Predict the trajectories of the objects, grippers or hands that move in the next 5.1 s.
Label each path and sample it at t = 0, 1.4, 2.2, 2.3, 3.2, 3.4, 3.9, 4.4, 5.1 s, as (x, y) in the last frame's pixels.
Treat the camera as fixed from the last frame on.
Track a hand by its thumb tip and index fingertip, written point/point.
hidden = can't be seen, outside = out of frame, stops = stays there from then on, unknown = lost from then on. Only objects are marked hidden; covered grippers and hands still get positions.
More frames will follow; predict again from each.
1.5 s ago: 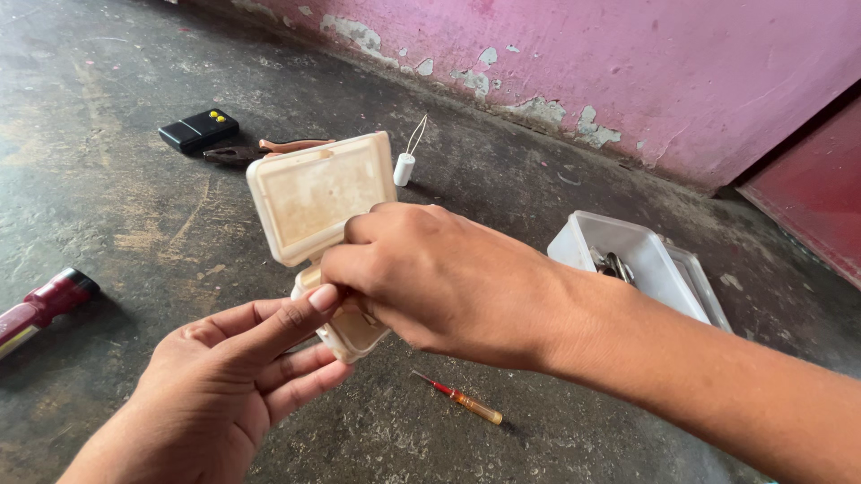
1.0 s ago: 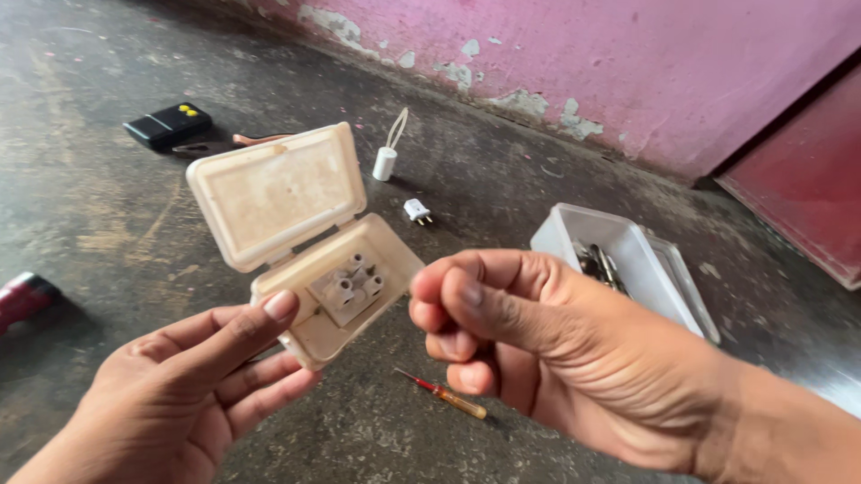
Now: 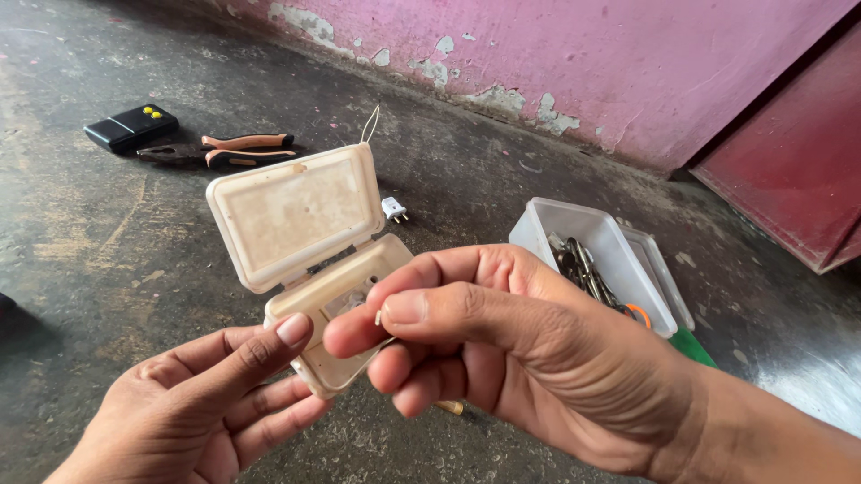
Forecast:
beige hinged plastic box with socket: (316, 265) (343, 261) (316, 256) (313, 253) (295, 245) (302, 245) (296, 243) (296, 245) (285, 243)
left hand: (273, 329)/(290, 338) (308, 330)/(320, 340) (280, 333)/(292, 334) (280, 330)/(293, 336) (267, 308)/(273, 317) (267, 312)/(277, 322) (266, 312)/(272, 321) (266, 311)/(275, 319) (249, 312)/(273, 319)
right hand: (404, 300)/(367, 318) (365, 350)/(377, 289) (340, 342)/(330, 317) (337, 342)/(328, 316) (345, 328)/(319, 310) (336, 323)/(324, 300) (340, 321)/(326, 309) (318, 331)/(322, 290) (327, 313)/(333, 302)

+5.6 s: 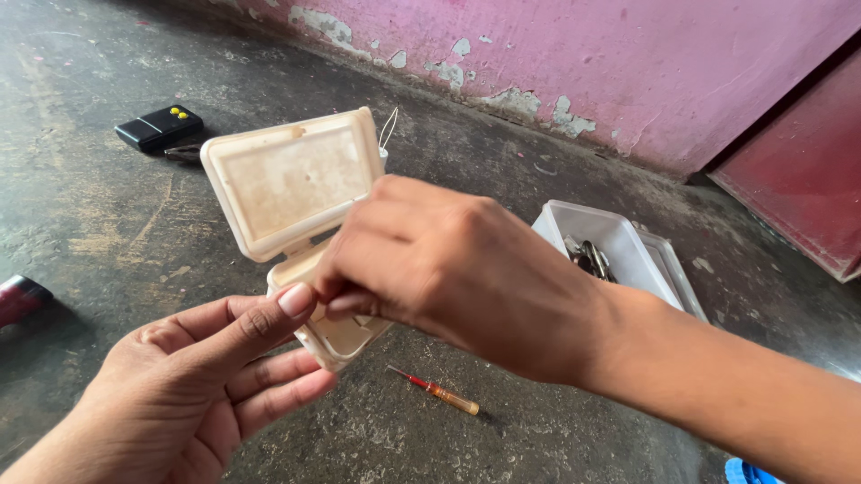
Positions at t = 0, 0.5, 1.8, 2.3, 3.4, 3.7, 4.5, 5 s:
beige hinged plastic box with socket: (312, 237) (308, 247) (310, 363) stops
left hand: (267, 303)/(292, 306) (275, 314)/(290, 326) (282, 403)/(250, 363) (366, 418)/(355, 377) (350, 428)/(370, 381) (357, 428)/(376, 375) (297, 380)/(294, 334) (282, 418)/(270, 363)
right hand: (339, 313)/(342, 285) (350, 322)/(330, 290) (377, 408)/(370, 376) (406, 386)/(404, 359) (398, 414)/(363, 425) (410, 395)/(376, 398) (423, 395)/(399, 396) (355, 362)/(344, 364)

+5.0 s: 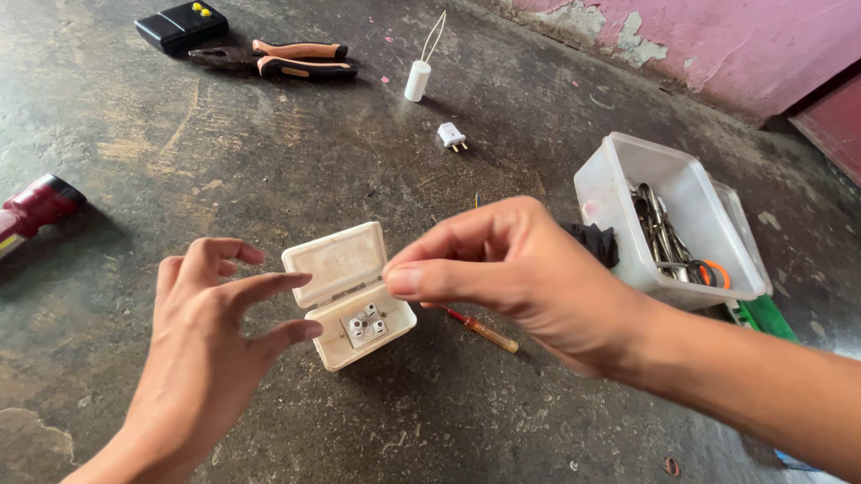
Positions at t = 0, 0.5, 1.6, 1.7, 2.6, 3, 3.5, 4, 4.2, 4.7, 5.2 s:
beige hinged plastic box with socket: (347, 294) (329, 288) (341, 281) (341, 281) (341, 281) (341, 281) (341, 281) (332, 294) stops
left hand: (316, 336)/(303, 280) (333, 369)/(317, 279) (343, 320)/(344, 293) (346, 319)/(351, 291) (335, 305)/(343, 276) (334, 299)/(344, 274) (328, 333)/(319, 271) (328, 375)/(309, 273) stops
right hand: (408, 282)/(393, 283) (357, 322)/(364, 312) (366, 299)/(371, 318) (376, 299)/(379, 319) (371, 293)/(360, 305) (379, 291)/(362, 297) (359, 295)/(354, 291) (350, 330)/(350, 315) (348, 334)/(346, 319) (350, 336)/(354, 327) (336, 353)/(344, 334)

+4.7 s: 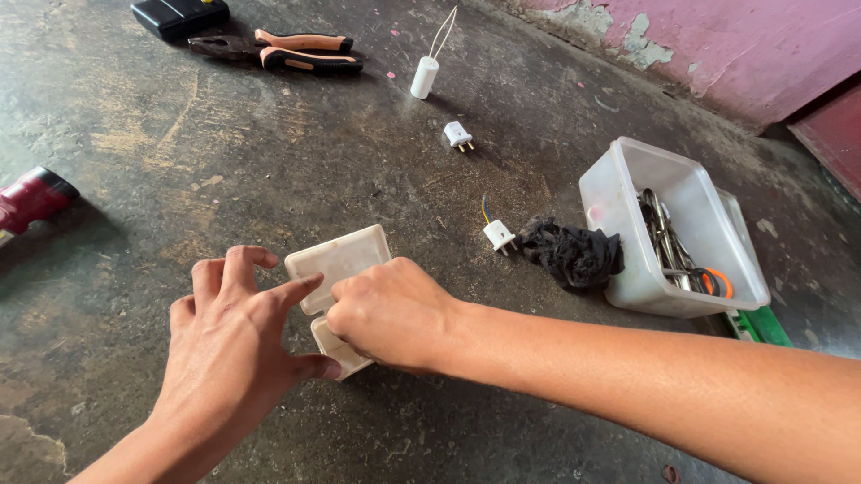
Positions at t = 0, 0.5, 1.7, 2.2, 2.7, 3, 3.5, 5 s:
beige hinged plastic box with socket: (343, 297) (342, 297) (351, 283) (353, 280) (371, 277) (368, 280) (344, 291) (344, 291)
left hand: (331, 379)/(314, 275) (331, 380)/(314, 276) (333, 368)/(314, 276) (319, 346)/(322, 278) (330, 326)/(368, 281) (343, 324)/(374, 298) (318, 347)/(340, 315) (340, 331)/(362, 349)
right hand: (354, 338)/(359, 329) (340, 355)/(348, 336) (366, 323)/(367, 316) (372, 306)/(381, 303) (383, 305)/(394, 301) (387, 303)/(393, 295) (371, 331)/(374, 330) (384, 332)/(395, 330)

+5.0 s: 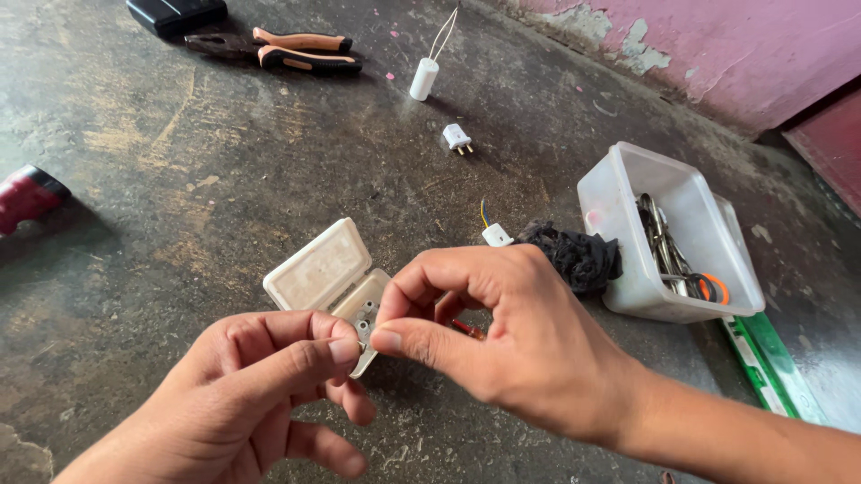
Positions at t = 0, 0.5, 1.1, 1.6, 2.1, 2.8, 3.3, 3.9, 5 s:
tiny metal nut: hidden (373, 359) hidden hidden (391, 369) (389, 334) hidden hidden hidden
left hand: (338, 338)/(360, 357) (359, 354)/(378, 377) (357, 329)/(378, 354) (362, 357)/(376, 371) (365, 345)/(383, 365) (338, 306)/(336, 311) (350, 382)/(348, 284) (344, 386)/(343, 307) (348, 382)/(327, 307)
right hand: (385, 342)/(395, 338) (399, 371)/(377, 355) (415, 370)/(405, 347) (408, 395)/(406, 364) (409, 384)/(394, 358) (406, 349)/(400, 328) (367, 340)/(365, 323) (358, 344)/(361, 332) (354, 335)/(359, 319)

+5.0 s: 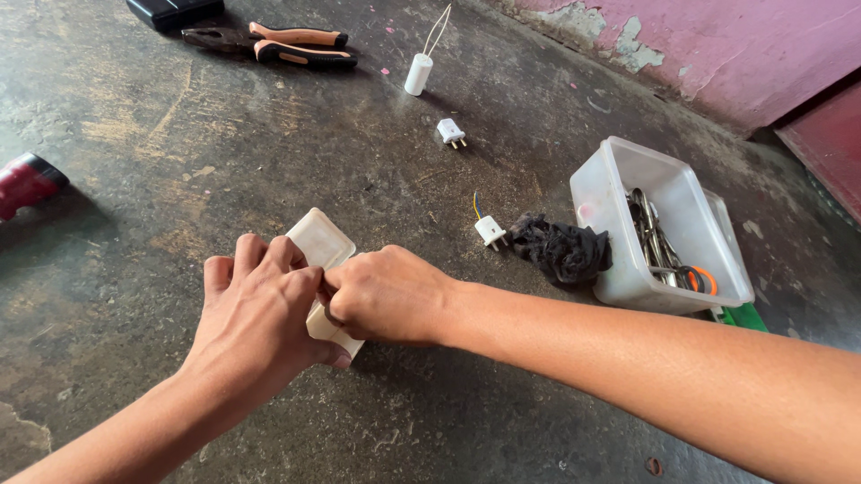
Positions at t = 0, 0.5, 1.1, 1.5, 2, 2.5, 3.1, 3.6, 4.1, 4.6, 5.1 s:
left hand: (341, 369)/(321, 296) (341, 370)/(322, 299) (342, 370)/(324, 298) (342, 370)/(321, 299) (343, 372)/(324, 293) (342, 372)/(313, 303) (347, 373)/(306, 308) (351, 372)/(306, 311) (348, 368)/(308, 305) (350, 366)/(305, 305) (340, 360)/(293, 270)
right hand: (348, 323)/(353, 308) (341, 315)/(343, 302) (341, 316)/(343, 303) (350, 323)/(363, 314) (343, 324)/(350, 322) (338, 334)/(355, 319) (340, 326)/(359, 316) (332, 323)/(356, 316) (334, 322)/(351, 312) (336, 321)/(362, 309) (327, 320)/(345, 316)

